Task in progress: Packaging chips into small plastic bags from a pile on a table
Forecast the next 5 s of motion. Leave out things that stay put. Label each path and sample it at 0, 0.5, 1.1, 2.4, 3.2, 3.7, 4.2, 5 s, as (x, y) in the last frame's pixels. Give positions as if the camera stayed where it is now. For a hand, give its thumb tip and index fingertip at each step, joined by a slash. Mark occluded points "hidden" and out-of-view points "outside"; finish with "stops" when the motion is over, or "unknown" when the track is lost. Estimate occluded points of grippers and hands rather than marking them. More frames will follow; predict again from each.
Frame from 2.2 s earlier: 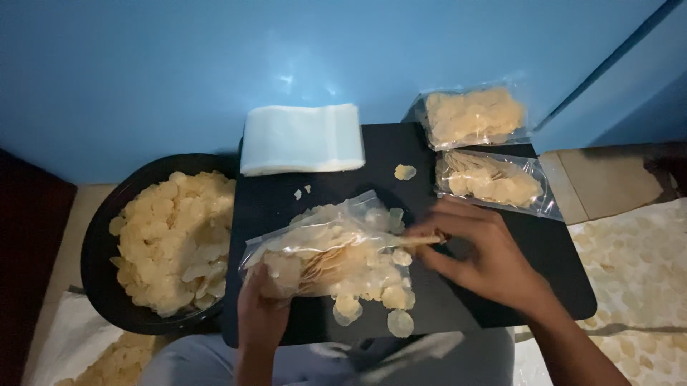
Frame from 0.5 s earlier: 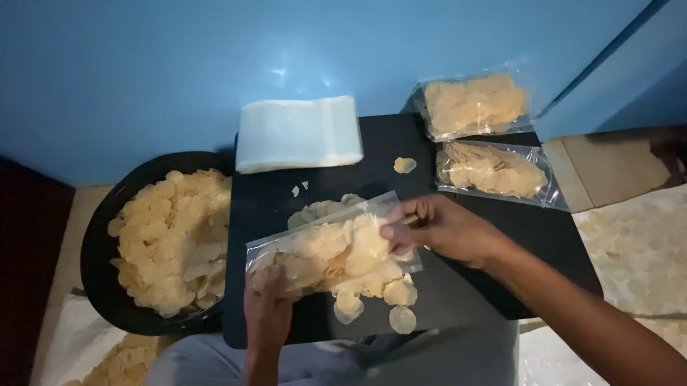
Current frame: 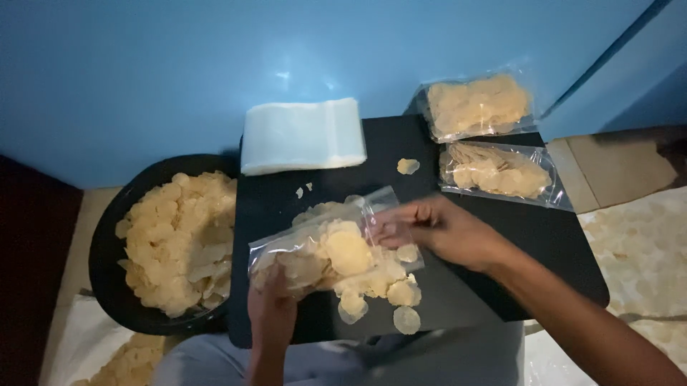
clear plastic bag partly filled with chips: (327, 244) (322, 243) (314, 237) (323, 245) (311, 235) stops
left hand: (290, 277)/(284, 259) (278, 267)/(278, 254) (293, 283)/(262, 255) (294, 274)/(286, 250) (289, 258)/(257, 236) (291, 253)/(257, 228) (281, 256)/(252, 234) (274, 254)/(251, 235)
right hand: (386, 236)/(363, 229) (363, 241)/(347, 228) (369, 254)/(360, 230) (383, 239)/(351, 219) (354, 262)/(332, 260) (352, 266)/(332, 257) (389, 233)/(380, 210) (379, 239)/(352, 219)

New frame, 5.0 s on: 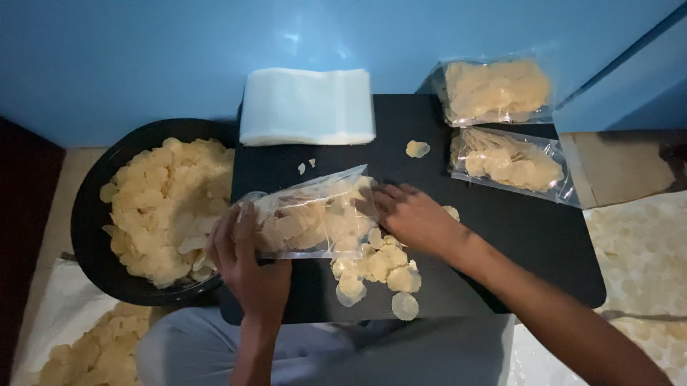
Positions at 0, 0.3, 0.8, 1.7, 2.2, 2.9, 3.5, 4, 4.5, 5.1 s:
small stack of pale round chips: hidden (376, 191) (402, 175) (416, 188) (418, 188) (404, 195) (402, 189) (376, 192) (370, 218) (339, 238)
left hand: (272, 232)/(249, 210) (272, 230)/(245, 210) (273, 232)/(244, 213) (271, 230)/(243, 211) (269, 231)/(244, 210) (271, 230)/(243, 211) (275, 230)/(244, 210) (278, 233)/(251, 211) (276, 235)/(265, 214) (282, 233)/(268, 214)
right hand: (381, 224)/(355, 201) (387, 193)/(387, 189) (409, 168)/(413, 186) (411, 195)/(421, 170) (427, 191)/(422, 185) (410, 190)/(407, 178) (399, 197)/(399, 181) (381, 197)/(379, 185) (370, 226)/(377, 225) (342, 234)/(342, 234)

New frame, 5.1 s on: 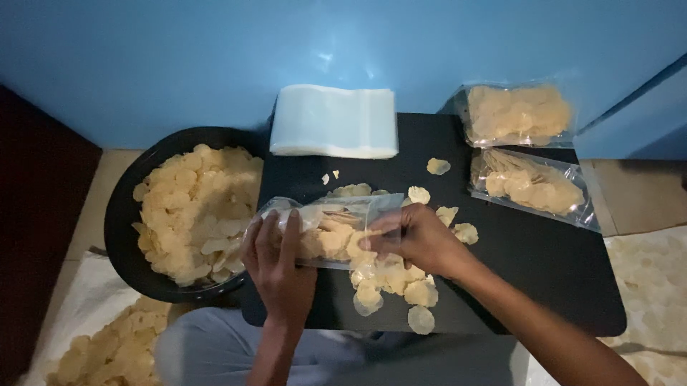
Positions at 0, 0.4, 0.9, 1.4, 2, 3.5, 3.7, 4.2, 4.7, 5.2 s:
small bunch of pale round chips: (408, 279) (408, 279) (408, 279) (408, 279) (408, 279) (410, 274) (407, 265) (426, 241) (383, 232) (357, 234)
right hand: (365, 241)/(365, 241) (383, 239)/(388, 243) (367, 254)/(359, 242) (361, 260)/(353, 249) (362, 259)/(354, 250) (411, 296)/(413, 260) (406, 281)/(408, 256) (436, 248)/(432, 240) (386, 229)/(400, 242) (376, 235)/(365, 222)

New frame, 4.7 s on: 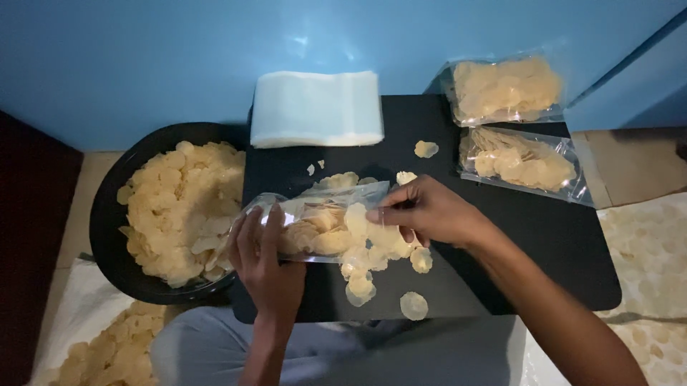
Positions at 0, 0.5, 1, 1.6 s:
clear plastic bag partly filled with chips: (322, 223) (322, 222) (326, 222) (340, 234)
small bunch of pale round chips: (366, 223) (339, 227) (327, 228) hidden
left hand: (290, 241)/(277, 211) (286, 232)/(280, 209) (295, 231)/(279, 209) (347, 269)/(338, 243)
right hand: (370, 219)/(385, 232) (359, 226)/(348, 213) (371, 223)/(343, 213) (351, 221)/(352, 193)

